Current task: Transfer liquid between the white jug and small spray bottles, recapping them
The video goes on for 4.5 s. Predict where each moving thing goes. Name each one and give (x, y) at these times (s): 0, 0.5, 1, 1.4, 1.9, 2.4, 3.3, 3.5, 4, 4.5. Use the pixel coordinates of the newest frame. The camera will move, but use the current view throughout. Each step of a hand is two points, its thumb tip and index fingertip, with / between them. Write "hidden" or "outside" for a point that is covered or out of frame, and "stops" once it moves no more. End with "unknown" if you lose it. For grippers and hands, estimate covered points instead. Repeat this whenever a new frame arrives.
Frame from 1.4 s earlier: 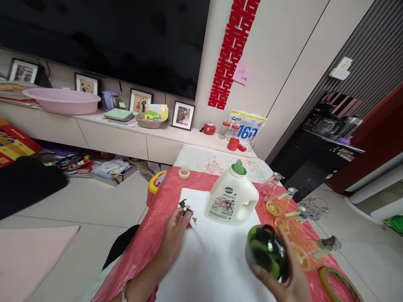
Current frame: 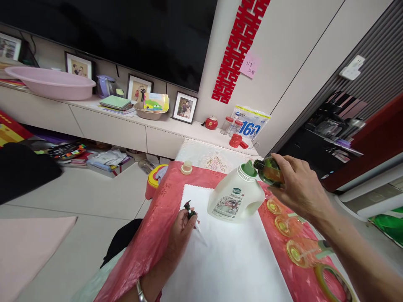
right hand: (269, 179)/(272, 156) (277, 179)/(270, 155) (279, 178)/(269, 155) (279, 178)/(268, 155) (279, 177)/(268, 155) (279, 177)/(268, 156) (281, 176)/(267, 156) stops

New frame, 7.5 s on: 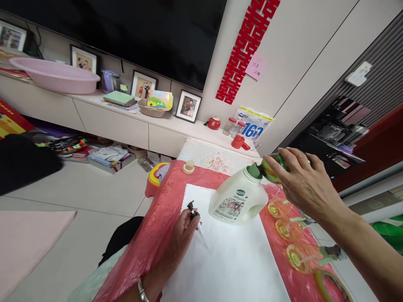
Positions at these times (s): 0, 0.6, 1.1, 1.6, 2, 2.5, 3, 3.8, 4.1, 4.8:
dark green round bottle: (276, 168) (276, 167) (277, 167) (277, 166) (278, 165) (278, 164) (279, 163) (282, 159) (285, 157) (294, 170)
right hand: (287, 179)/(268, 159) (288, 176)/(268, 159) (289, 176)/(267, 158) (288, 176)/(265, 158) (287, 173)/(264, 158) (288, 171)/(265, 158) (285, 167)/(265, 158) (287, 162)/(267, 155) (290, 160)/(271, 153) (295, 178)/(288, 156)

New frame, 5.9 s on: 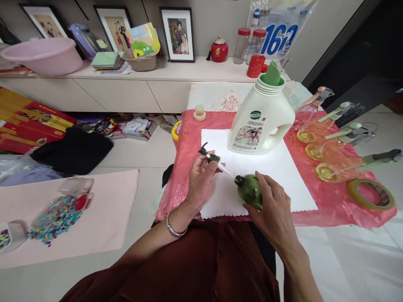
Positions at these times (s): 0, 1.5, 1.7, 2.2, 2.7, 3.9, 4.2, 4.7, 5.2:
dark green round bottle: (251, 191) (243, 201) (242, 202) (241, 202) (240, 200) (240, 201) (241, 201) (239, 202) (291, 171)
black pump head with tube: (211, 157) (226, 176) (225, 176) (224, 177) (224, 176) (224, 175) (226, 177) (225, 179) (306, 147)
left hand: (216, 161)/(212, 155) (235, 186)/(234, 175) (236, 186)/(233, 174) (235, 184)/(231, 173) (237, 183)/(232, 171) (238, 184)/(234, 172) (237, 185)/(233, 168) (239, 186)/(233, 169) (224, 179)/(231, 170)
right hand: (253, 201)/(256, 174) (240, 210)/(253, 183) (238, 211)/(253, 183) (237, 210)/(251, 182) (237, 209)/(252, 180) (237, 208)/(251, 180) (237, 210)/(252, 181) (238, 210)/(252, 181) (290, 174)/(316, 159)

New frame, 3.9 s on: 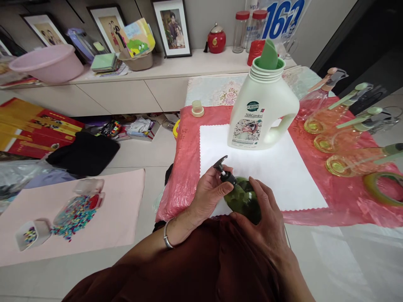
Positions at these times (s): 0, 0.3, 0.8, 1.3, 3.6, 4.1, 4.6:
dark green round bottle: (242, 198) (243, 199) (242, 200) (297, 166) (213, 101) stops
black pump head with tube: (225, 172) (227, 174) (226, 176) (313, 139) (214, 81) stops
clear ribbed spray bottle: (347, 164) (347, 164) (347, 164) (347, 164) (354, 161) hidden hidden
grey trigger spray head: (390, 150) (390, 150) (390, 150) (390, 150) outside (302, 169) (222, 174)
left hand: (234, 183)/(231, 169) (233, 184)/(230, 165) (236, 185)/(231, 167) (223, 176)/(230, 167) (214, 146)/(212, 134) (271, 189)/(281, 182) (247, 215)/(247, 185)
right hand: (235, 208)/(250, 177) (236, 210)/(251, 179) (237, 210)/(252, 179) (295, 169)/(326, 152) (341, 157)/(367, 154) unknown

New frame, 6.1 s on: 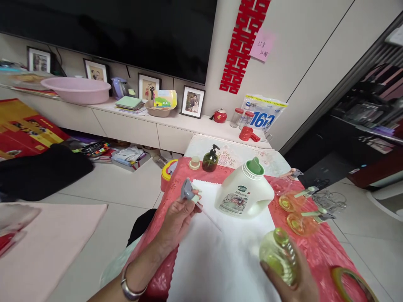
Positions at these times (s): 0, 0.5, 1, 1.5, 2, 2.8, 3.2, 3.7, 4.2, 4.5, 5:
clear ribbed spray bottle: (279, 256) (306, 188) (284, 172) (280, 170) stops
grey trigger spray head: (190, 192) (193, 206) stops
left hand: (194, 201)/(196, 194) (197, 212)/(198, 208) stops
right hand: (269, 250)/(286, 231) (293, 194)/(309, 172) (285, 179)/(291, 158) (286, 177)/(285, 156) (288, 177)/(284, 156) (289, 175)/(283, 154) (289, 175)/(283, 154) (291, 175)/(282, 154) stops

